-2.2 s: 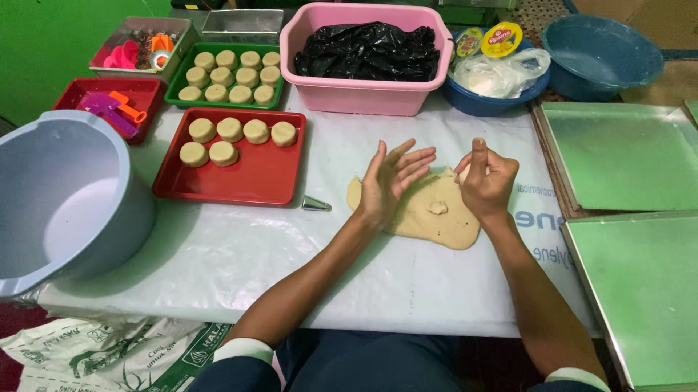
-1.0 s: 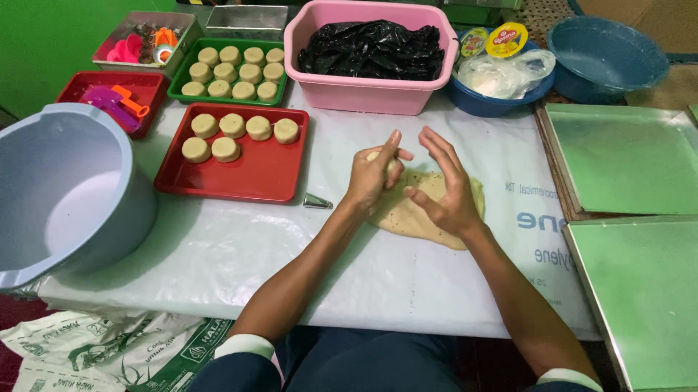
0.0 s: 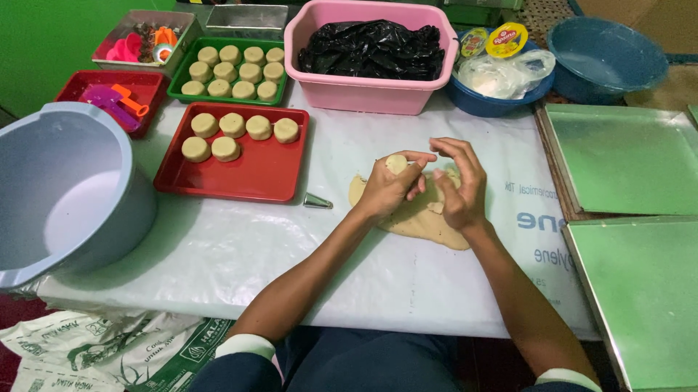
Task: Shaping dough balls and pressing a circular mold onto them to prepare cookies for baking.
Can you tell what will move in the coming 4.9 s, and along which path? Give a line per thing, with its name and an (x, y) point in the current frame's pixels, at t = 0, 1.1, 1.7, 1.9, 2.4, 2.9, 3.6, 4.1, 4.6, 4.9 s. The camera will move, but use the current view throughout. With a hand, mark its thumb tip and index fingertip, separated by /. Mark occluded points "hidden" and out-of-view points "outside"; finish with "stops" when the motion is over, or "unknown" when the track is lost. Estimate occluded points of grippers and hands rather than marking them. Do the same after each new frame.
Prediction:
small round piece of dough: (397, 166) (410, 182) (448, 181) (439, 179) (416, 174) (417, 172) (399, 159) (406, 173) (400, 179) (397, 179)
left hand: (425, 163)/(431, 160) (412, 150)/(432, 155) (406, 151)/(438, 166) (397, 146)/(431, 153) (411, 152)/(430, 154) (435, 167)/(438, 181) (405, 155)/(412, 149) (411, 151)/(425, 155) (410, 145)/(410, 181) (395, 138)/(406, 176)
right hand: (435, 168)/(430, 140) (414, 182)/(417, 148) (448, 153)/(438, 183) (471, 144)/(456, 189) (427, 168)/(415, 152) (431, 163)/(422, 142) (449, 147)/(453, 144) (425, 189)/(420, 182) (423, 173)/(422, 164) (425, 171)/(422, 166)

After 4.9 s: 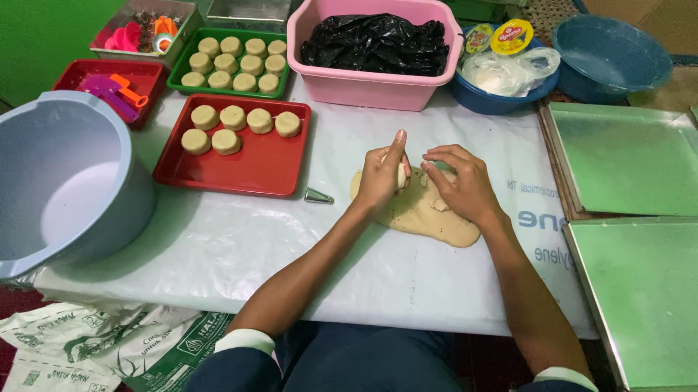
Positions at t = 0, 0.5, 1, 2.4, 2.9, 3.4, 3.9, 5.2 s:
left hand: (399, 132)/(409, 172) (425, 156)/(432, 157) (437, 163)/(432, 138) (430, 157)/(434, 174) (409, 141)/(421, 180) (411, 137)/(418, 174) (367, 123)/(429, 151) (392, 128)/(404, 173)
right hand: (427, 167)/(424, 162) (432, 167)/(426, 161) (434, 166)/(424, 160) (428, 169)/(425, 176) (428, 168)/(422, 173) (429, 159)/(428, 134) (416, 145)/(417, 173) (427, 159)/(421, 124)

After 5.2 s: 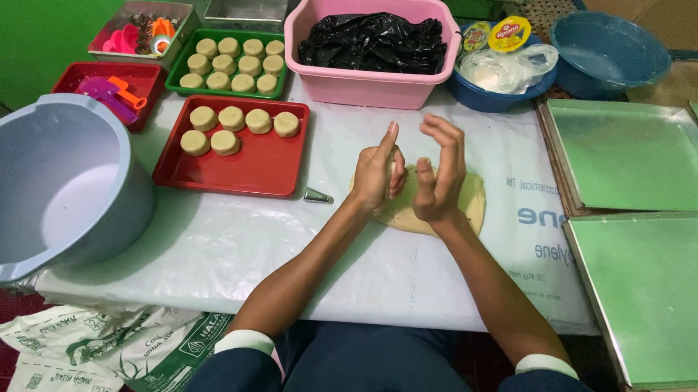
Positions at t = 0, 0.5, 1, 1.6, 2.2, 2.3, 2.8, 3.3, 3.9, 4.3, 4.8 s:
small round piece of dough: (393, 169) (387, 178) (381, 187) (374, 182) (390, 182) (384, 178) (404, 181) (436, 192) (435, 192) (395, 181) (415, 192)
left hand: (389, 128)/(402, 173) (370, 123)/(422, 134) (337, 122)/(380, 101) (342, 131)/(345, 84) (369, 162)/(366, 97) (367, 151)/(357, 86) (380, 178)/(386, 107) (440, 221)/(437, 133) (439, 230)/(433, 134) (389, 148)/(372, 94) (406, 180)/(407, 100)
right hand: (424, 158)/(418, 123) (385, 159)/(385, 142) (360, 195)/(369, 174) (382, 184)/(375, 134) (411, 169)/(394, 131) (397, 184)/(384, 130) (427, 162)/(409, 134) (459, 169)/(456, 119) (493, 144)/(457, 95) (419, 164)/(392, 126) (435, 173)/(415, 151)

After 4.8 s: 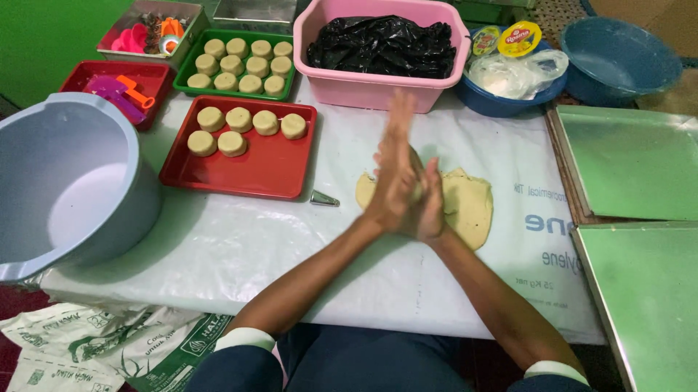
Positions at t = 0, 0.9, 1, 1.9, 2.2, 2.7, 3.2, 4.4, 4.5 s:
small round piece of dough: (417, 191) (423, 182) (437, 192) (430, 190) (422, 177) (409, 151) (419, 171) (418, 175) (425, 173)
left hand: (408, 178)/(410, 98) (447, 173)/(408, 106) (452, 201)/(424, 122) (442, 198)/(430, 143) (428, 184)/(412, 136) (419, 162)/(396, 119) (422, 178)/(408, 121) (422, 180)/(403, 120) (423, 167)/(408, 127)
right hand: (437, 172)/(418, 150) (469, 155)/(443, 107) (495, 148)/(456, 103) (499, 152)/(455, 123) (464, 144)/(447, 128) (399, 162)/(415, 127) (391, 178)/(399, 154) (388, 182)/(399, 165) (394, 173)/(408, 164)

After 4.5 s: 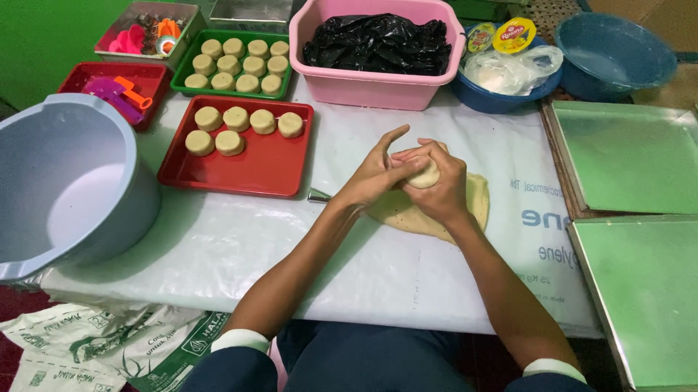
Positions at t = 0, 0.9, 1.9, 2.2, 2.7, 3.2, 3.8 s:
left hand: (419, 165)/(405, 125) (421, 181)/(398, 116) (427, 186)/(403, 121) (421, 175)/(396, 117) (417, 171)/(396, 118) (420, 165)/(395, 124) (420, 180)/(391, 122)
right hand: (391, 171)/(405, 162) (386, 178)/(392, 142) (393, 168)/(405, 160) (398, 180)/(404, 137) (392, 182)/(395, 143) (396, 168)/(407, 156) (396, 171)/(410, 158)

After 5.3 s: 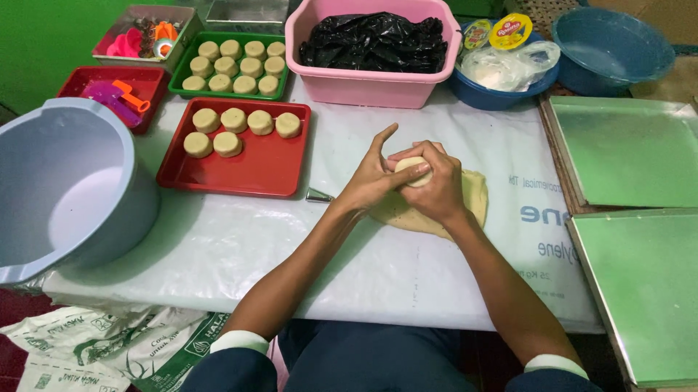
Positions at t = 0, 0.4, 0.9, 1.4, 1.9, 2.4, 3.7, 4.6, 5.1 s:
small round piece of dough: (413, 171) (403, 154) (409, 170) (417, 170) (413, 171) (423, 165) (400, 165) (396, 170) (393, 167)
left hand: (416, 169)/(390, 123) (409, 150)/(386, 119) (420, 181)/(392, 128) (417, 179)/(393, 120) (424, 181)/(397, 122) (395, 131)/(393, 132) (422, 171)/(413, 152) (421, 185)/(413, 177) (422, 183)/(413, 173)
right hand: (392, 173)/(402, 162) (389, 172)/(405, 132) (395, 180)/(393, 161) (390, 180)/(394, 137) (394, 174)/(395, 160) (396, 163)/(408, 153) (399, 181)/(394, 145) (388, 173)/(380, 158) (393, 170)/(383, 154)

